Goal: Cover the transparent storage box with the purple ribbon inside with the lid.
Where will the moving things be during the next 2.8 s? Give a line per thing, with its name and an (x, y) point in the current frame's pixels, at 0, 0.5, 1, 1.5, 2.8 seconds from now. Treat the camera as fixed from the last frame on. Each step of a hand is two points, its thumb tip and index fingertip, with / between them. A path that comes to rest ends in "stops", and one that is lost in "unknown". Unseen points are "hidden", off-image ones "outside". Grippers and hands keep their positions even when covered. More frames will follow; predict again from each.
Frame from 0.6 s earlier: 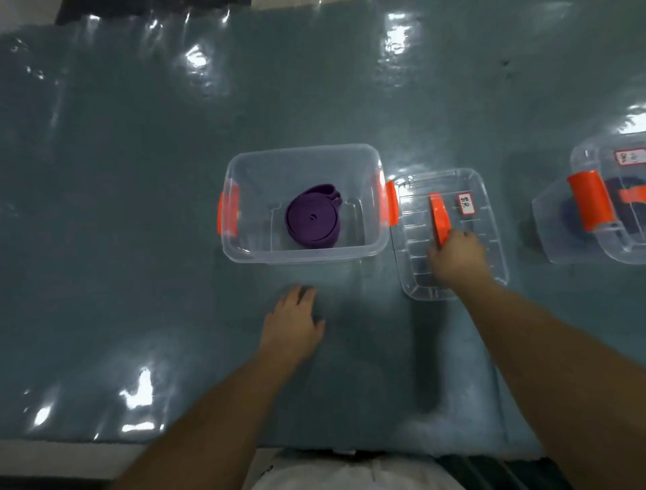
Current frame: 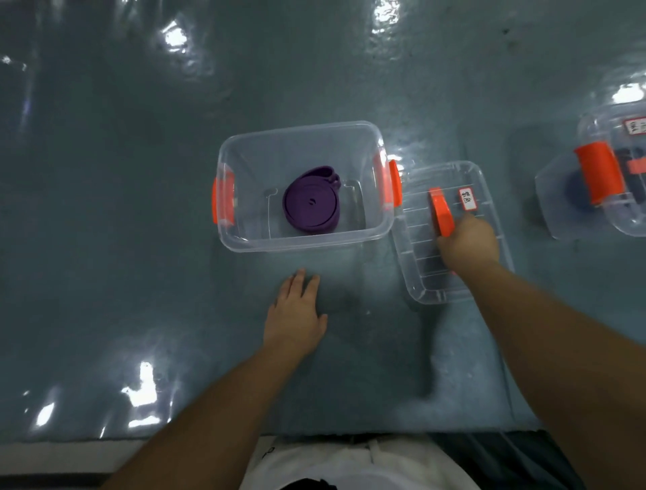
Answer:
clear plastic lid with orange handle: (449, 231) (468, 220) (355, 189) (304, 184) (304, 190)
left hand: (325, 313)/(313, 272) (298, 306)/(299, 277) (229, 258)/(232, 240) (221, 214)/(218, 200) (218, 199)/(229, 196)
right hand: (448, 240)/(454, 241) (465, 231)/(467, 242) (361, 194)/(366, 180) (321, 189)/(306, 173) (375, 175)/(377, 177)

